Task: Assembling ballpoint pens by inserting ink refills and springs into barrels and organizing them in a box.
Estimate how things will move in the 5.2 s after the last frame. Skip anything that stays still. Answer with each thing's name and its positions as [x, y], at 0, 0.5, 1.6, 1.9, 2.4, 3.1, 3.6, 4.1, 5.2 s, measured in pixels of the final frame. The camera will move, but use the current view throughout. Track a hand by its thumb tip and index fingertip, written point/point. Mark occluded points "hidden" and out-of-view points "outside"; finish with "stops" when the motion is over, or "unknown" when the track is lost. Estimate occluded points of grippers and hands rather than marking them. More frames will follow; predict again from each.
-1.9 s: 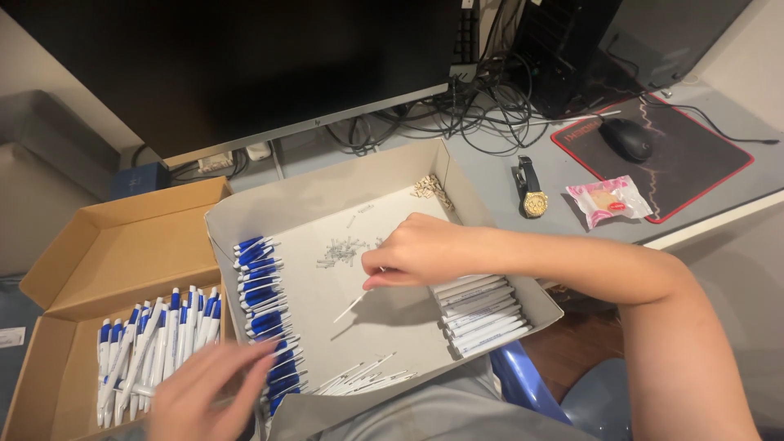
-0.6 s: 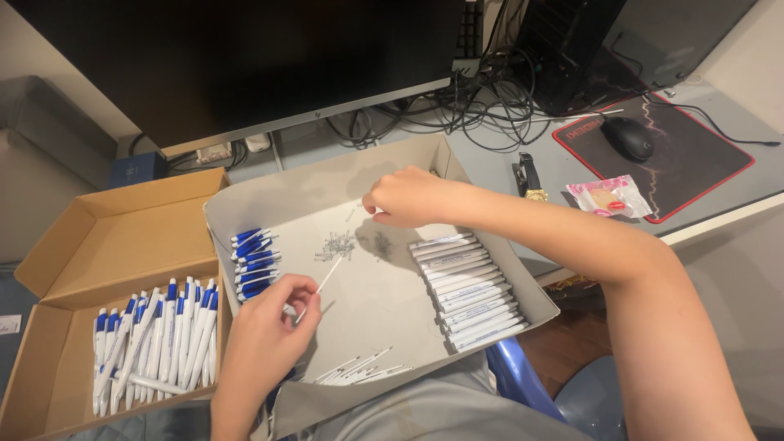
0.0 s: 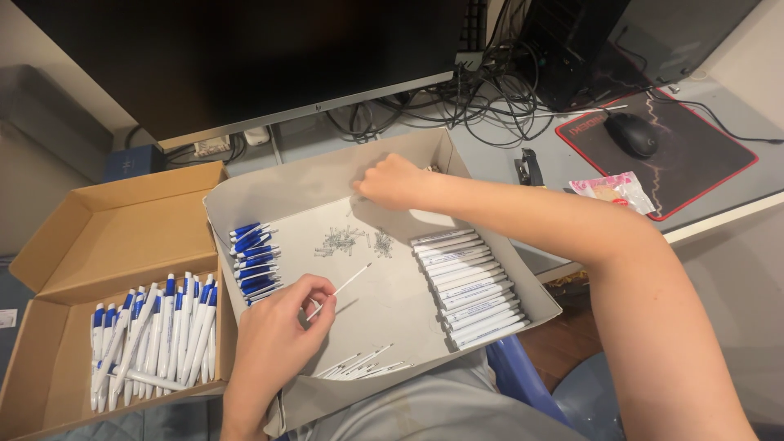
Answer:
white ink refill: [338, 290] [341, 292] [344, 293] [346, 293] [333, 293] [314, 206] [332, 202] [323, 189] [347, 238]
small metal spring: hidden hidden hidden hidden [354, 214] [356, 200] [356, 207] [351, 203] [398, 213]
left hand: [327, 302]/[331, 301] [330, 302]/[333, 303] [331, 304]/[335, 304] [333, 305]/[335, 304] [324, 304]/[324, 302] [331, 229]/[325, 220] [343, 217]/[348, 217] [344, 210]/[342, 205] [330, 253]/[351, 248]
right hand: [380, 187]/[373, 188] [377, 195]/[379, 191] [357, 212]/[347, 216] [360, 209]/[341, 214] [353, 209]/[349, 215] [353, 212]/[347, 206] [360, 210]/[350, 193] [357, 202]/[347, 185] [404, 208]/[398, 207]

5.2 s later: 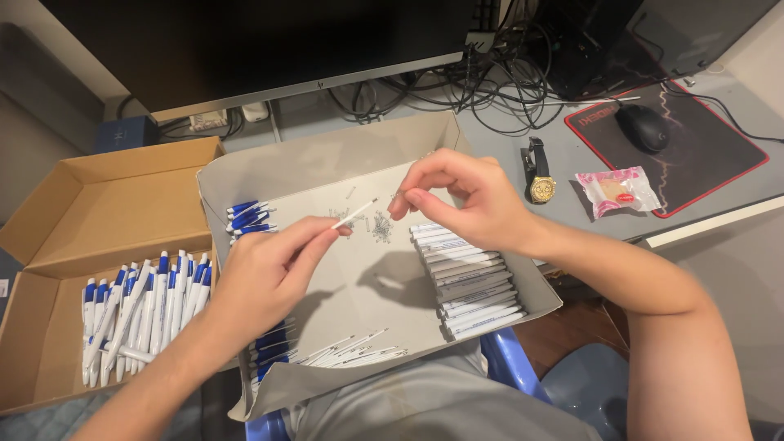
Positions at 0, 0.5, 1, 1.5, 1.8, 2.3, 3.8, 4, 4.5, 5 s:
white ink refill: [344, 222] [348, 229] [354, 237] [348, 237] [352, 238] [359, 254] [333, 273] [332, 270] [334, 264] [347, 265]
small metal spring: [398, 198] [382, 210] [385, 218] [381, 218] [383, 222] [376, 246] [357, 263] [356, 261] [360, 255] [373, 257]
white pen barrel: hidden hidden hidden hidden hidden hidden [418, 223] [412, 209] [392, 240] [394, 250]
left hand: [327, 236]/[348, 233] [328, 244]/[349, 241] [334, 250]/[354, 247] [327, 251]/[350, 247] [331, 253]/[351, 249] [344, 261]/[363, 256] [319, 285]/[329, 276] [317, 284]/[327, 273] [318, 277]/[329, 267] [332, 277]/[341, 267]
right hand: [405, 193]/[399, 192] [399, 204]/[391, 204] [394, 210]/[389, 211] [396, 209]/[389, 210] [395, 214]/[387, 215] [387, 241]/[377, 251] [421, 218]/[415, 221] [421, 210]/[413, 211] [396, 242]/[383, 239] [391, 260]/[376, 254]

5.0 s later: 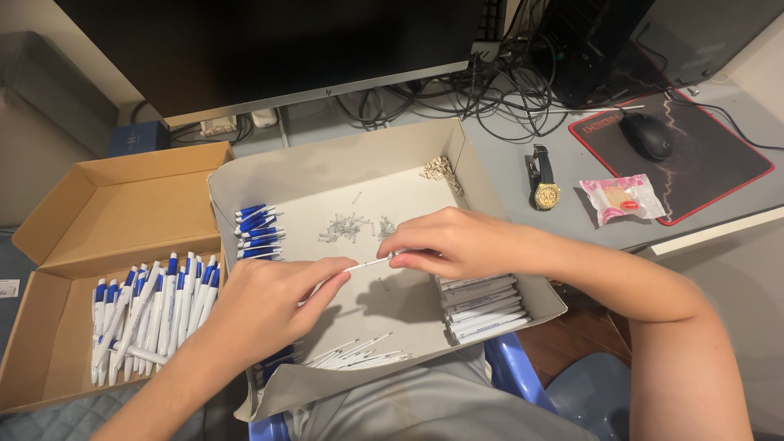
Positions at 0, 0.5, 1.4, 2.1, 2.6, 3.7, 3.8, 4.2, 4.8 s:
white ink refill: [355, 267] [362, 263] [358, 253] [359, 254] [358, 253] [361, 244] [364, 246] [362, 249] [367, 236]
left hand: [340, 279]/[349, 270] [349, 269]/[360, 264] [361, 276]/[371, 263] [369, 294]/[375, 282] [371, 287]/[377, 275] [370, 266]/[362, 270] [358, 253]/[359, 246] [338, 214]/[335, 210] [355, 243]/[357, 221]
right hand: [398, 263]/[384, 257] [396, 264]/[389, 267] [395, 254]/[395, 266] [396, 252]/[394, 265] [396, 253]/[394, 265] [396, 244]/[397, 259] [394, 239]/[396, 256] [396, 240]/[405, 255] [397, 231]/[406, 250]

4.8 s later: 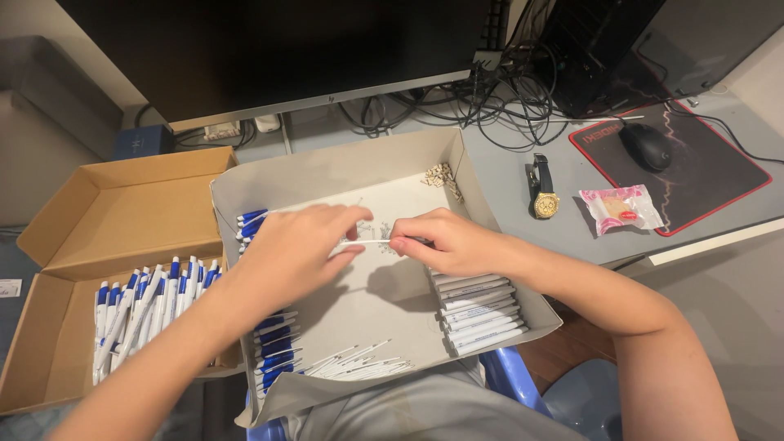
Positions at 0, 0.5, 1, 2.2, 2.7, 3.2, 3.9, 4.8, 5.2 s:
white ink refill: [368, 243] [382, 252] hidden hidden hidden hidden hidden hidden hidden
white pen barrel: hidden [407, 249] [411, 252] [379, 290] [386, 293] [388, 294] stops
left hand: [356, 249]/[358, 227] [366, 256]/[372, 259] [384, 259]/[391, 252] [372, 283]/[371, 290] [378, 298]/[374, 306] [378, 301]/[375, 309] [377, 305]/[375, 312] [380, 304]/[383, 312] [381, 302]/[383, 309]
right hand: [397, 238]/[406, 257] [395, 247]/[394, 264] [400, 254]/[377, 257] [418, 180]/[408, 179] [429, 173]/[429, 170] [423, 179]/[429, 174] [417, 180]/[402, 165] [418, 182]/[411, 172] [417, 175]/[413, 173]

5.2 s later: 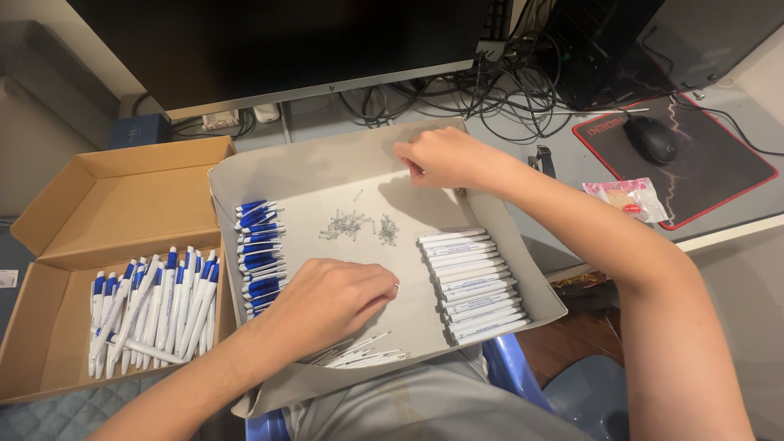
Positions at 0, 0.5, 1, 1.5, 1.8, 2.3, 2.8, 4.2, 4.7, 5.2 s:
small metal pen ring: hidden [390, 253] [391, 280] [387, 280] [387, 279] [386, 279] stops
left hand: [382, 294]/[384, 301] [382, 288]/[386, 281] [379, 289]/[367, 280] [377, 289]/[366, 280] [376, 289]/[365, 280] [375, 287]/[365, 279] [365, 290]/[362, 276] [248, 192]/[250, 206] [249, 192]/[252, 206] [259, 202]/[262, 195]
right hand: [420, 167]/[415, 166] [399, 247]/[392, 252] [393, 270]/[389, 277] [393, 274]/[389, 280] [394, 273]/[391, 279] [393, 277]/[389, 282] stops

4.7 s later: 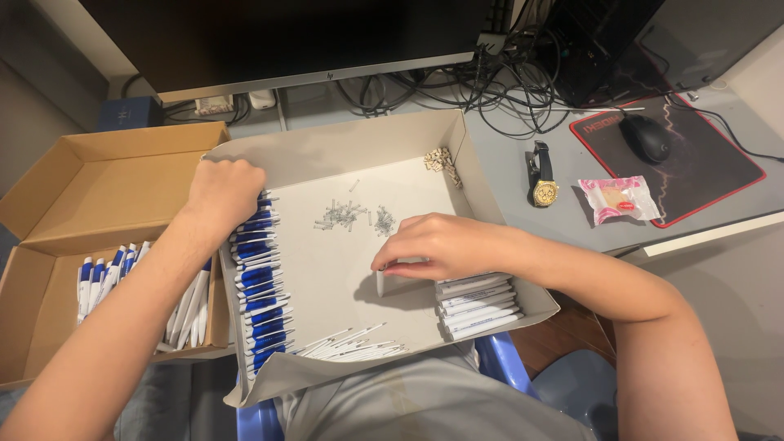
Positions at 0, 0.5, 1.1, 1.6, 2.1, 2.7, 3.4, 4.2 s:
white pen barrel: [380, 282] [380, 282] [382, 282] [412, 238] [414, 241] [414, 253] stops
small metal pen ring: [379, 269] [379, 270] [382, 271] [384, 260] [387, 246] [396, 255] [392, 262] [393, 262]
blue and white pen top with clip: hidden hidden [313, 258] [341, 251] [349, 257] [360, 264] stops
left hand: [244, 180]/[247, 195] [254, 191]/[257, 184] [331, 248]/[334, 239] [328, 261]/[360, 239] [344, 271]/[360, 252] [350, 274]/[366, 260] [348, 282]/[368, 264] [350, 282]/[367, 266]
right hand: [387, 271]/[378, 275] [387, 273]/[380, 276] [389, 274]/[376, 277] [391, 242]/[373, 248] [391, 247]/[370, 249] [383, 268]/[371, 269] [382, 272]/[374, 274] [384, 278]/[380, 265]

